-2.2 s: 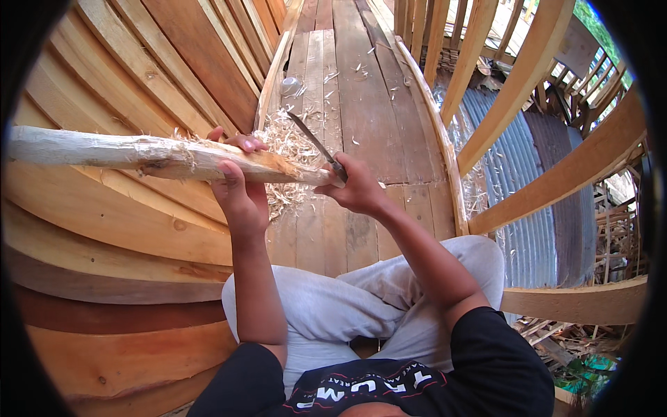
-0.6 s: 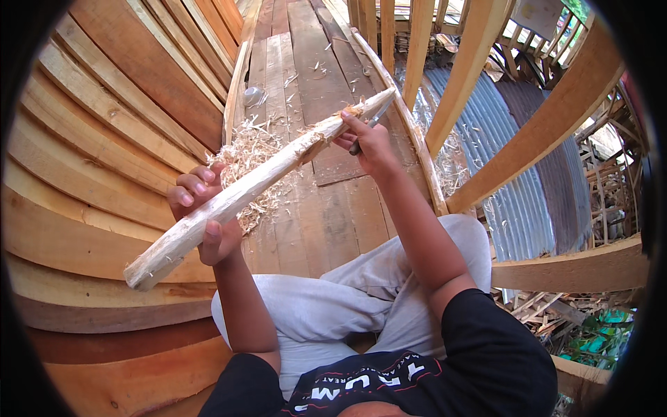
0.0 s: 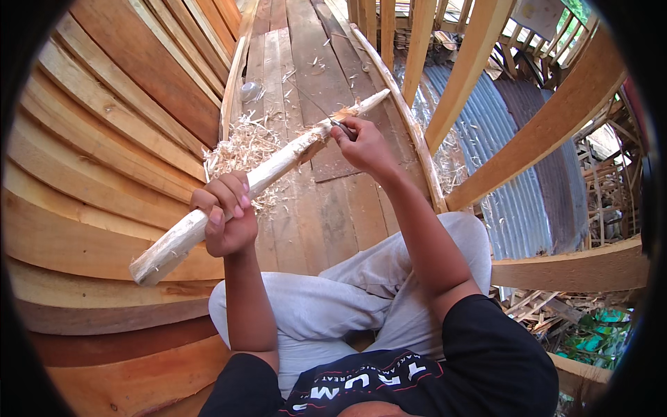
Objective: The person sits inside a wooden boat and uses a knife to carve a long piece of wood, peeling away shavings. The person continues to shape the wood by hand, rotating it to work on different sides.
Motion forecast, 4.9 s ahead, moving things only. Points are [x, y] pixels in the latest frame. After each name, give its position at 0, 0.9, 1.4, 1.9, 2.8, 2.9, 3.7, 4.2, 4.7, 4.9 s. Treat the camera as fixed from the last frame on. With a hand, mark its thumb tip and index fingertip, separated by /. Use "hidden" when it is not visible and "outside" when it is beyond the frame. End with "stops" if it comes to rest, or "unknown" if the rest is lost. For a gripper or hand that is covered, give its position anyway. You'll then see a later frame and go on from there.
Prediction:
dark-bladed knife: [329, 118] [315, 124] [319, 122] [311, 129] [332, 116] [336, 112] [341, 108] [359, 101] [339, 110] [358, 99]
left hand: [214, 209]/[217, 214] [205, 216]/[211, 218] [208, 216]/[212, 218] [207, 216]/[211, 219] [224, 211]/[224, 214] [236, 207]/[235, 210] [227, 213]/[227, 216] [220, 211]/[223, 214] stops
right hand: [344, 122]/[348, 138] [338, 124]/[346, 148] [340, 126]/[346, 147] [337, 128]/[343, 147] [355, 120]/[361, 137] [357, 113]/[364, 131] [363, 107]/[369, 128] [369, 98]/[365, 118] [347, 111]/[358, 132] [363, 97]/[367, 117]

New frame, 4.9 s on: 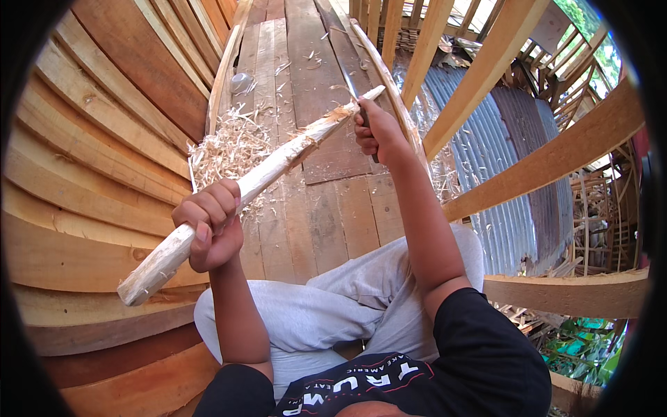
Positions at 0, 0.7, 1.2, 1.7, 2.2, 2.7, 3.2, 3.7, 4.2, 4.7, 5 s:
long pale tapered piece of wood: [271, 169] [251, 179] [235, 166] [243, 132] [254, 119] [258, 110] [263, 110] [266, 111] [275, 111] [278, 109] [273, 114]
dark-bladed knife: [357, 101] [287, 136] [279, 138] [306, 117] [313, 111] [315, 109] [317, 108] [318, 109] stops
left hand: [204, 229]/[207, 230] [203, 224]/[206, 224] [178, 284]/[163, 255] [243, 387]/[231, 376] [262, 388]/[231, 374] [259, 390]/[227, 380] [264, 391]/[236, 377] [262, 389]/[233, 377] [261, 387]/[233, 375] [264, 386]/[241, 373] [265, 385]/[242, 373]
right hand: [362, 99]/[366, 121] [289, 169]/[294, 130] [285, 162]/[294, 125] [298, 146]/[312, 113] [305, 141]/[318, 110] [303, 140]/[319, 106] [305, 141]/[320, 108] [306, 142]/[321, 109] [308, 143]/[324, 116] [311, 143]/[329, 122] [307, 146]/[326, 122]

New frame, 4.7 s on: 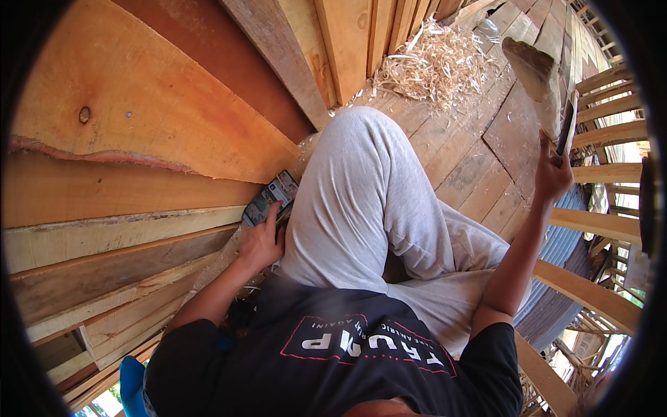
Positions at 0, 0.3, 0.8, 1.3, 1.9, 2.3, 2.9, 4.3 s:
long pale tapered piece of wood: [546, 96] [544, 95] [528, 88] [508, 87] [506, 86] [516, 102] [580, 138] [578, 163]
dark-bladed knife: [564, 133] [564, 133] [559, 130] [547, 125] [544, 124] [542, 126] [547, 132] [534, 137]
left hand: [281, 231]/[276, 201] [282, 231]/[276, 202] [277, 223]/[263, 194] [329, 212]/[318, 214] [507, 306]/[530, 298] [507, 131]/[530, 81] [554, 109]/[535, 102] [557, 152]/[544, 150]
right hand: [542, 135]/[555, 139] [542, 134]/[556, 138] [538, 134]/[559, 131] [532, 132]/[552, 128] [530, 130]/[550, 127] [534, 132]/[553, 126] [545, 147]/[541, 151] [554, 164]/[534, 174]

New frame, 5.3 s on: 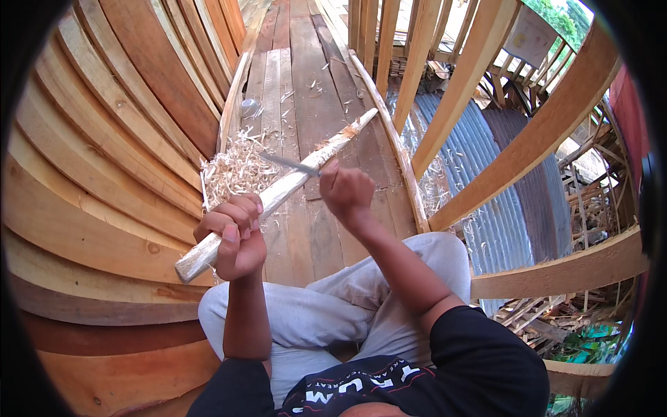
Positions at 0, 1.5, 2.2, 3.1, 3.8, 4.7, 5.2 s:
long pale tapered piece of wood: [283, 188] [263, 213] [287, 198] [291, 184] [281, 184] stops
left hand: [236, 228]/[237, 235] [233, 240]/[237, 239] [249, 247]/[246, 250] [238, 256]/[236, 245] [212, 211]/[213, 223] [222, 218]/[214, 223] [223, 219]/[213, 223]

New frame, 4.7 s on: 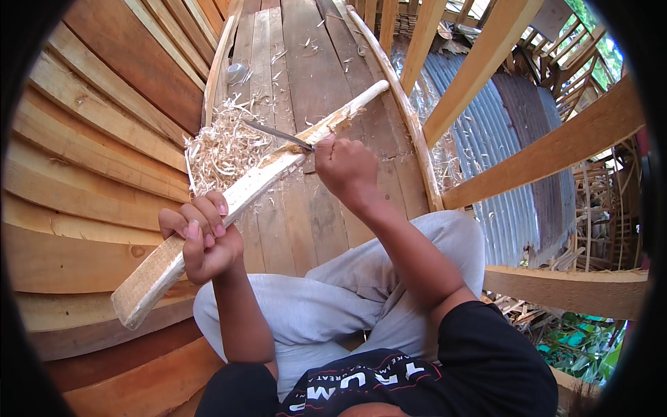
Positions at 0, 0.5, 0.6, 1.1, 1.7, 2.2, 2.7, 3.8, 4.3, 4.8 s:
dark-bladed knife: [297, 142] [294, 141] [296, 144] [303, 143] [296, 140] [325, 120] [325, 122] [332, 116] [331, 118] [340, 116]
left hand: [194, 227]/[187, 233] [196, 228]/[186, 234] [200, 232]/[188, 236] [201, 232]/[193, 238] [199, 225]/[193, 237] [197, 220]/[192, 233] [197, 217]/[187, 224] [201, 229]/[187, 234] [202, 231]/[187, 236] [207, 233]/[190, 236]
right hand: [328, 138]/[336, 162] [328, 138]/[335, 161] [332, 135]/[340, 160] [331, 139]/[337, 160] [334, 132]/[336, 156] [349, 122]/[350, 143] [350, 121]/[356, 137] [346, 123]/[353, 134] [338, 124]/[346, 151] [341, 116]/[348, 139]

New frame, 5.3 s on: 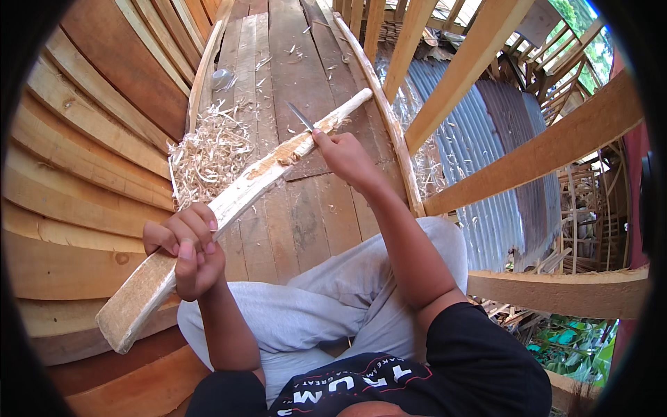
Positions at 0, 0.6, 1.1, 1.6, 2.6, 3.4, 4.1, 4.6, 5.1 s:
long pale tapered piece of wood: [248, 188] [244, 187] [233, 192] [233, 197] [250, 209] [236, 206] [215, 201] [221, 191] [239, 198]
dark-bladed knife: [312, 128] [399, 130] [310, 132] [288, 151] [268, 179] [290, 153] [313, 133] [305, 148] [305, 141]
left hand: [188, 245]/[175, 249] [188, 242]/[173, 246] [198, 258]/[165, 232] [179, 263]/[181, 255] [222, 272]/[211, 273] [215, 264]/[202, 267] [188, 239]/[182, 246] [173, 231]/[167, 237] [207, 257]/[198, 258]
right hand: [315, 130]/[330, 160] [401, 123]/[388, 130] [320, 144]/[326, 147] [310, 152]/[314, 180] [303, 173]/[316, 197] [320, 141]/[328, 160] [328, 136]/[330, 164] [317, 149]/[319, 175] [284, 153]/[292, 176]

